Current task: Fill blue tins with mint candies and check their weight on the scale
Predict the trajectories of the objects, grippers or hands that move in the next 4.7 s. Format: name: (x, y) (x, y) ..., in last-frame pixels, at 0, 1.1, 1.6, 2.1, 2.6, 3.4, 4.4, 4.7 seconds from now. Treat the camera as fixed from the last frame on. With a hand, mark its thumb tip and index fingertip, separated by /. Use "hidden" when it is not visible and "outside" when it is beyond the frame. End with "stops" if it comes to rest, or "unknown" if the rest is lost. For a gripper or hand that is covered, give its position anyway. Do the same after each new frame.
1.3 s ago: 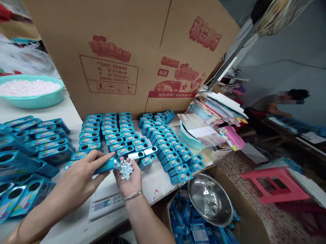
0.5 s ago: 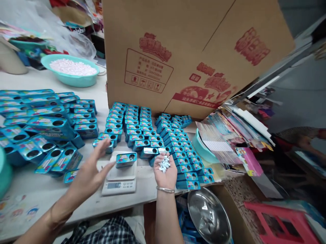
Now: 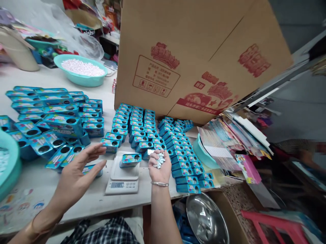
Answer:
handful of pale blue mint candies: (160, 160) (151, 152) (151, 152) (153, 153) (153, 153) (155, 152) (162, 154) (162, 154)
left hand: (105, 162)/(102, 145) (140, 161)/(141, 152) (145, 156)/(147, 155) (148, 156)/(147, 157) (140, 154)/(141, 154) (152, 155)/(152, 158) (139, 151)/(141, 154) (138, 151)/(140, 154)
right hand: (164, 150)/(163, 152) (158, 141)/(154, 146) (158, 141)/(156, 146) (158, 143)/(157, 148) (160, 144)/(158, 148) (160, 143)/(158, 147) (167, 147)/(167, 150) (166, 146)/(167, 149)

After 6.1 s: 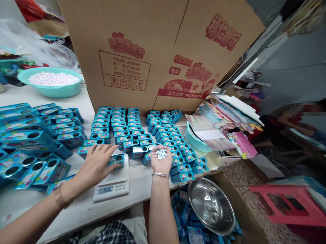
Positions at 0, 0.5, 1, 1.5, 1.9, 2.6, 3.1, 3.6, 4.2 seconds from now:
blue candy tin: (116, 161) (117, 161) (117, 161) (147, 164) (155, 159) (152, 160) stops
blue candy tin: (60, 184) (60, 184) (60, 184) (60, 184) (60, 184) (93, 169) (108, 162) stops
handful of pale blue mint candies: (161, 154) (135, 154) (145, 152) (179, 160) (179, 162) (148, 156) (143, 155) (136, 150) (135, 154)
left hand: (119, 161)/(120, 147) (129, 155)/(129, 154) (117, 159)/(119, 154) (145, 169)/(150, 160) (155, 170)/(158, 154) (86, 173)/(96, 163) (26, 173)/outside (56, 185)/(50, 169) (104, 165)/(105, 157)
right hand: (165, 146)/(165, 149) (141, 144)/(140, 148) (150, 144)/(150, 146) (182, 153)/(185, 155) (183, 155)/(186, 157) (148, 146)/(152, 149) (145, 144)/(145, 148) (138, 139)/(137, 143) (142, 145)/(139, 148)

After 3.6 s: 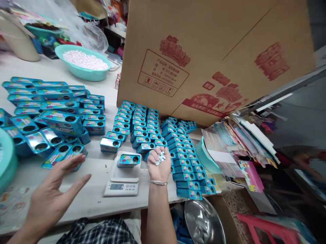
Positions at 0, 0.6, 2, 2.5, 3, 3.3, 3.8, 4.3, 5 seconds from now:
handful of pale blue mint candies: (160, 158) (156, 160) (161, 161) (167, 162) (158, 158) (154, 156) (153, 158) (152, 159) (156, 160)
left hand: (87, 176)/(83, 157) (127, 164)/(129, 155) (127, 168)/(125, 149) (96, 161)/(91, 144) (123, 167)/(122, 147) (139, 165)/(141, 152) (148, 157)/(150, 157) (148, 157)/(146, 156) (143, 152)/(145, 149)
right hand: (165, 147)/(163, 151) (164, 152)/(162, 155) (166, 152)/(167, 155) (172, 152)/(172, 155) (165, 149)/(164, 152) (160, 147)/(159, 150) (158, 148)/(158, 152) (158, 150)/(159, 153) (162, 150)/(163, 154)

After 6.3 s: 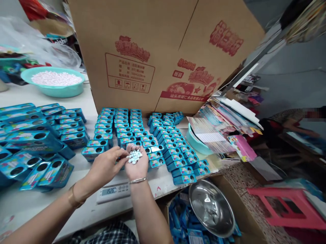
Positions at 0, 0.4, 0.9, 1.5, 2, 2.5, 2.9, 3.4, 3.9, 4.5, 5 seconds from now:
blue candy tin: (118, 164) (118, 164) (118, 163) (145, 168) (151, 161) (143, 162) stops
blue candy tin: (56, 173) (56, 173) (56, 173) (56, 173) (56, 173) (49, 177) (51, 179) (47, 187) (113, 166) stops
handful of pale blue mint candies: (134, 157) (140, 156) (153, 155) (177, 160) (178, 162) (147, 152) (148, 154) (155, 156) (151, 161) (139, 156) (137, 153)
left hand: (129, 157)/(129, 157) (119, 156)/(120, 156) (117, 158)/(118, 159) (138, 172)/(146, 166) (143, 169)/(148, 153) (53, 179)/(20, 170) (50, 185)/(44, 174) (44, 194)/(40, 182) (111, 169)/(114, 158) (54, 186)/(56, 177) (101, 178)/(93, 159)
right hand: (140, 146)/(139, 149) (144, 147)/(144, 149) (156, 148)/(158, 149) (180, 153)/(183, 156) (180, 155)/(184, 156) (148, 144)/(150, 143) (148, 146)/(151, 146) (156, 148)/(158, 149) (152, 149)/(153, 153) (142, 143)/(139, 147) (140, 141)/(138, 146)

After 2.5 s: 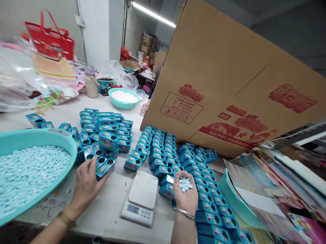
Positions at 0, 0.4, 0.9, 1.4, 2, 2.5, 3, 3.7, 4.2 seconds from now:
blue candy tin: (105, 168) (105, 171) (103, 177) (150, 183) (150, 181) (150, 181) (162, 174) (163, 172) (152, 178)
handful of pale blue mint candies: (185, 184) (185, 187) (191, 192) (188, 196) (179, 185) (176, 181) (170, 187) (165, 182) (178, 186)
left hand: (108, 171)/(97, 155) (103, 175)/(105, 165) (100, 182)/(103, 171) (148, 185)/(153, 175) (114, 180)/(113, 171) (140, 190)/(138, 168) (158, 178)/(164, 161) (164, 175)/(172, 163) (150, 182)/(149, 171)
right hand: (187, 175)/(191, 176) (187, 178)/(191, 179) (193, 183)/(197, 186) (191, 183)/(192, 188) (183, 172)/(180, 176) (180, 169)/(178, 173) (176, 178)/(175, 179) (170, 174)/(170, 173) (183, 177)/(183, 177)

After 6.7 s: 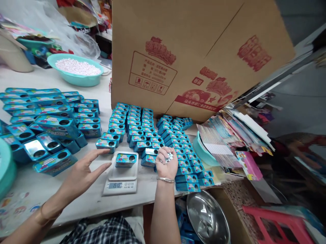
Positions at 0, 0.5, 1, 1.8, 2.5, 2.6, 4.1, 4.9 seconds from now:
blue candy tin: (126, 160) (126, 159) (121, 156) (123, 150) (126, 161) stops
handful of pale blue mint candies: (168, 158) (167, 159) (143, 160) (139, 159) (165, 160) (166, 160) (150, 156) (159, 157)
left hand: (110, 164)/(110, 151) (126, 165)/(125, 148) (123, 162)/(126, 149) (127, 155)/(129, 145) (101, 163)/(91, 142) (81, 161)/(72, 143) (146, 154)/(147, 155) (133, 155)/(135, 155)
right hand: (171, 148)/(172, 153) (170, 150)/(170, 154) (149, 151)/(148, 153) (145, 150)/(144, 151) (167, 150)/(169, 153) (168, 150)/(170, 153) (154, 147)/(154, 150) (162, 149)/(164, 152)

